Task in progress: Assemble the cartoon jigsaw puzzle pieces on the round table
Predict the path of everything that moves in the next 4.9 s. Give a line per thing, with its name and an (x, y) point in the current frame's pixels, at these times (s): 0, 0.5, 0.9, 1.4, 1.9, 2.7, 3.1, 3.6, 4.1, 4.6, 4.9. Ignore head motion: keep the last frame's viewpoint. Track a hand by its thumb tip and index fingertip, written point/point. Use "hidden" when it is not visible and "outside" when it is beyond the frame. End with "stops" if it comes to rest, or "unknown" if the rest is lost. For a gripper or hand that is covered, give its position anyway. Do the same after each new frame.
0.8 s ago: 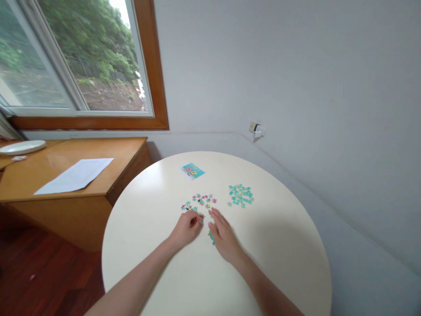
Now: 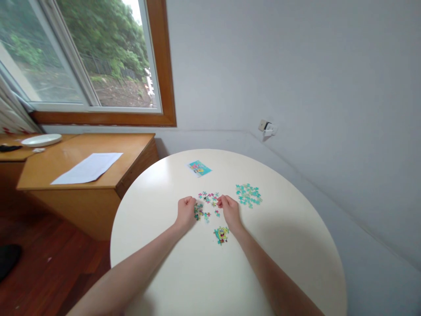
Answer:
pink jigsaw piece: (217, 195) (217, 195) (217, 195) (217, 195) (217, 195) (217, 195) (220, 199) (222, 201) (224, 203) stops
left hand: (196, 200)/(190, 208) (191, 194)/(186, 201) (186, 190)/(182, 198) (189, 197)/(190, 199) (190, 197)/(192, 200) (206, 207)/(208, 201) (202, 205)/(207, 201) stops
right hand: (221, 193)/(217, 202) (222, 198)/(219, 201) (221, 201)/(217, 203) (218, 204)/(214, 205) (223, 198)/(220, 199) (223, 199)/(220, 199) (225, 199)/(219, 199) (219, 200)/(215, 198) stops

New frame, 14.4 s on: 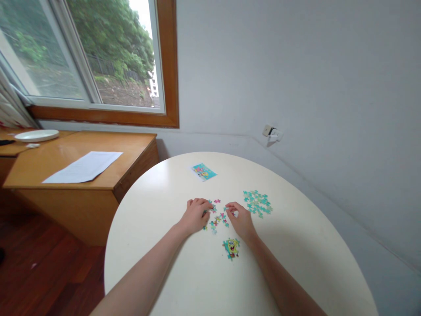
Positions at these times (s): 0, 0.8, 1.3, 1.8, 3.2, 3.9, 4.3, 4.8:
left hand: (207, 213)/(214, 210) (207, 213)/(214, 209) (207, 213)/(214, 210) (209, 212)/(215, 212) (204, 207)/(210, 208) stops
right hand: (229, 210)/(225, 208) (229, 210)/(225, 208) (232, 206)/(230, 205) (236, 207)/(233, 206) (231, 208)/(232, 208) (229, 234)/(229, 229) (227, 233)/(230, 232) (220, 238)/(224, 236)

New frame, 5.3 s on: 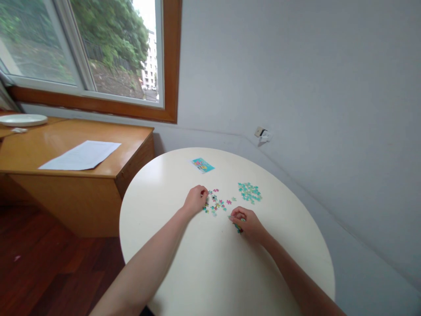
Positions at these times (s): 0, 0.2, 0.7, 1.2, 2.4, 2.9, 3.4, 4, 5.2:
left hand: (204, 193)/(208, 195) (210, 196)/(214, 197) (219, 204)/(217, 210) (215, 197)/(211, 205) (217, 204)/(214, 212) (217, 206)/(213, 213) (225, 213)/(218, 218) (227, 216)/(222, 222) (220, 217)/(223, 222)
right hand: (230, 218)/(233, 218) (229, 213)/(231, 213) (220, 205)/(220, 205) (217, 220)/(212, 218) (225, 218)/(222, 213) (226, 219)/(225, 215) (235, 202)/(237, 203) stops

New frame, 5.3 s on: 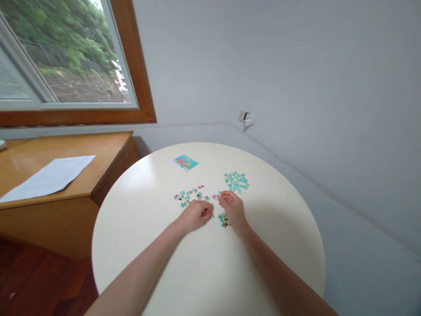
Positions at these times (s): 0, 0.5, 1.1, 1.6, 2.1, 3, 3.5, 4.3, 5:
right hand: (216, 194)/(220, 195) (213, 201)/(213, 202) (209, 210)/(209, 210) (210, 210)/(209, 209) (211, 210)/(209, 210) (215, 201)/(212, 203) (219, 205)/(207, 204) stops

